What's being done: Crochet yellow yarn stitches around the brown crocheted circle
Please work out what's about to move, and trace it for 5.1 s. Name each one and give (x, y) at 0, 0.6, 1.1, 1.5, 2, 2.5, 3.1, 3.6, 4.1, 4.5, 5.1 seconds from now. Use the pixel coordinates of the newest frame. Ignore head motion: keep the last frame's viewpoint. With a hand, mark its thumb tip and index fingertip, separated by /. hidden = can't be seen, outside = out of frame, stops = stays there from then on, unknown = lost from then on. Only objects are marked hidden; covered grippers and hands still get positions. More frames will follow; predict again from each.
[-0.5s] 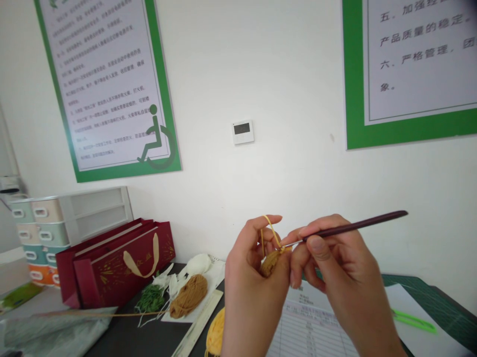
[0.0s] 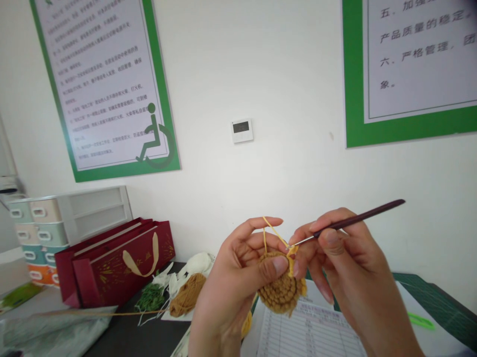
dark-handled crochet hook: (348, 222) (354, 225) (354, 224) (360, 229) (377, 271) (350, 307) (386, 271) (310, 231) (338, 250) (334, 294) (370, 249)
brown crocheted circle with yellow yarn edging: (281, 283) (283, 286) (283, 288) (277, 288) (272, 285) (278, 284) (266, 253) (267, 261) (263, 264) (278, 274) (271, 285)
left hand: (292, 262)/(281, 223) (290, 263)/(284, 217) (293, 266)/(281, 217) (287, 264)/(277, 220) (286, 266)/(273, 219) (292, 263)/(278, 214) (290, 240)/(262, 207) (293, 246)/(276, 213) (288, 241)/(270, 209) (307, 255)/(285, 219) (298, 280)/(283, 214)
right hand: (322, 226)/(316, 232) (328, 229)/(320, 234) (330, 232)/(324, 236) (331, 240)/(327, 242) (321, 264)/(310, 264) (295, 274)/(299, 269) (324, 253)/(324, 253) (302, 221)/(301, 248) (301, 242)/(302, 248) (302, 263)/(297, 274) (356, 251)/(340, 257)

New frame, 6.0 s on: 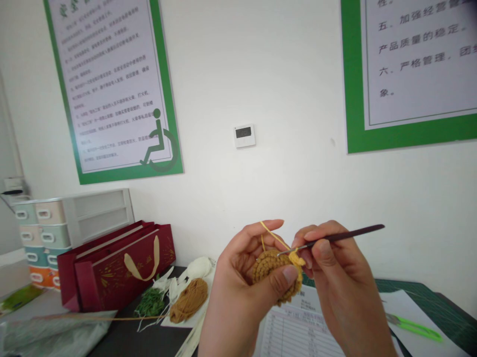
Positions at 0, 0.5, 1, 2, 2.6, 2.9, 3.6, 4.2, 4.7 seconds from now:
dark-handled crochet hook: (332, 238) (338, 236) (381, 252) (386, 314) (373, 300) (340, 311) (325, 243) (347, 279) (325, 258)
brown crocheted circle with yellow yarn edging: (277, 275) (281, 276) (278, 271) (277, 265) (288, 273) (286, 272) (283, 266) (280, 271) (278, 273)
left hand: (310, 267)/(282, 225) (312, 270)/(283, 226) (302, 268)/(282, 234) (299, 263)/(279, 234) (317, 268)/(284, 228) (309, 262)/(282, 222) (302, 262)/(283, 224) (298, 260)/(284, 225) (297, 276)/(272, 209)
right hand: (318, 236)/(309, 241) (325, 235)/(315, 240) (334, 250)/(327, 252) (322, 280)/(316, 283) (311, 271)/(318, 272) (306, 267)/(305, 279) (313, 234)/(311, 259) (302, 267)/(305, 270) (320, 264)/(310, 266)

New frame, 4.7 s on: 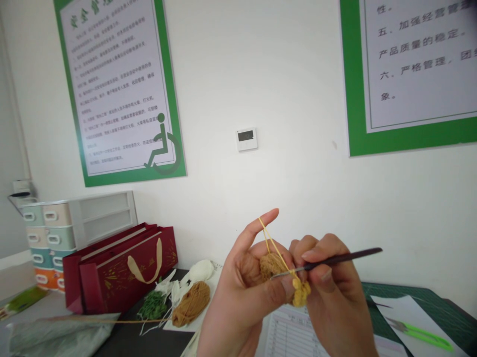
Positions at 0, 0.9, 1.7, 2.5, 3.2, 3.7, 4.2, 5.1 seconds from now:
dark-handled crochet hook: (328, 262) (336, 255) (369, 246) (379, 318) (374, 295) (318, 239) (337, 265) (331, 242)
brown crocheted circle with yellow yarn edging: (282, 276) (279, 266) (288, 272) (291, 274) (285, 260) (286, 262) (274, 259) (292, 287)
left hand: (301, 279)/(275, 213) (305, 266)/(279, 220) (308, 269)/(277, 225) (313, 265)/(280, 226) (304, 252)/(265, 213) (304, 259)/(278, 219) (290, 246)/(271, 216) (309, 304)/(296, 223)
right hand: (323, 267)/(313, 269) (311, 257)/(306, 259) (346, 248)/(336, 249) (330, 296)/(334, 285) (311, 262)/(308, 260) (312, 230)/(312, 256) (301, 254)/(301, 257) (331, 236)/(321, 253)

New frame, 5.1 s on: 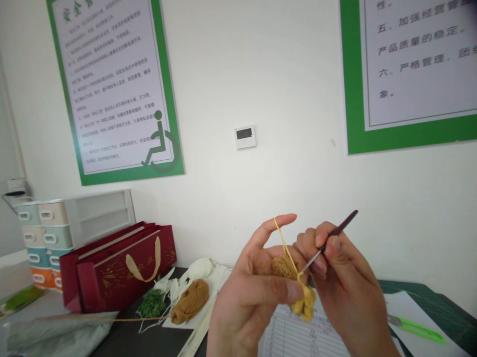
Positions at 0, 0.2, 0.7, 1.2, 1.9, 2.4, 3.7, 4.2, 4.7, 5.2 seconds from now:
dark-handled crochet hook: (329, 239) (327, 236) (340, 250) (344, 248) (380, 247) (371, 268) (383, 245) (394, 279) (359, 239) (364, 293)
brown crocheted circle with yellow yarn edging: (291, 284) (288, 271) (275, 255) (291, 254) (300, 281) (294, 268) (297, 281) (298, 272) (293, 279) (301, 281)
left hand: (307, 300)/(294, 220) (311, 277)/(292, 222) (299, 242)/(251, 202) (305, 243)/(264, 206) (312, 270)/(273, 206) (314, 258)/(257, 202) (305, 276)/(294, 215) (316, 260)/(273, 206) (299, 270)/(297, 217) (317, 268)/(292, 215)
right hand: (329, 232)/(320, 250) (323, 229)/(316, 249) (303, 241)/(302, 245) (308, 237)/(307, 237) (364, 246)/(355, 252) (316, 250)/(323, 257) (372, 240)/(361, 249) (319, 250)/(324, 252) (358, 230)/(350, 253) (316, 259)/(320, 255)

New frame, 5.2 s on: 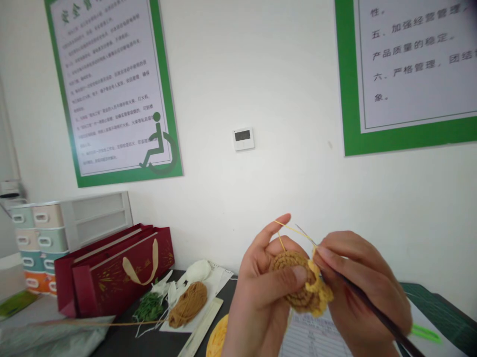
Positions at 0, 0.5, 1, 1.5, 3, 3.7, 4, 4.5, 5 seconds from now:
dark-handled crochet hook: (358, 293) (338, 239) (382, 245) (380, 292) (364, 295) (381, 285) (381, 283) (379, 280) (353, 250)
brown crocheted circle with yellow yarn edging: (297, 282) (289, 271) (290, 285) (294, 274) (301, 284) (303, 289) (303, 289) (302, 291) (305, 309)
left hand: (312, 269)/(289, 217) (304, 263)/(281, 210) (294, 279)/(307, 223) (314, 267)/(290, 213) (322, 279)/(302, 221) (322, 287)/(307, 221) (322, 286)/(307, 221) (324, 292)/(303, 218) (317, 310)/(325, 240)
right hand: (312, 260)/(315, 256) (323, 228)/(327, 254) (356, 241)/(348, 249) (312, 253)/(317, 250) (320, 257)/(322, 253) (327, 255)/(332, 249) (327, 256)/(334, 249) (321, 257)/(329, 252) unknown

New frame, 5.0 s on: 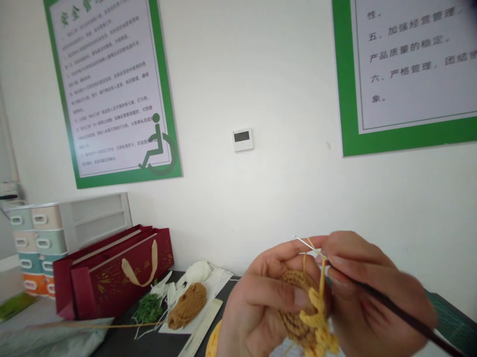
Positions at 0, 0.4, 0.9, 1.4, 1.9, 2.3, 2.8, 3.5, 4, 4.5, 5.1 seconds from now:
dark-handled crochet hook: (350, 251) (335, 234) (343, 243) (341, 244) (342, 244) (341, 242) (347, 230) (389, 255) (380, 273) (383, 263) (325, 241)
brown crocheted circle with yellow yarn edging: (303, 309) (278, 289) (308, 284) (304, 290) (303, 292) (299, 292) (302, 301) (304, 298) (302, 292) (286, 282) (288, 284)
left hand: (314, 310)/(323, 241) (287, 286)/(309, 233) (321, 270)/(295, 218) (309, 250)/(273, 215) (307, 250)/(265, 211) (305, 248)/(268, 213) (311, 254)/(277, 217) (308, 254)/(277, 217) (307, 256)/(272, 216) (297, 246)/(258, 210) (294, 246)/(267, 215)

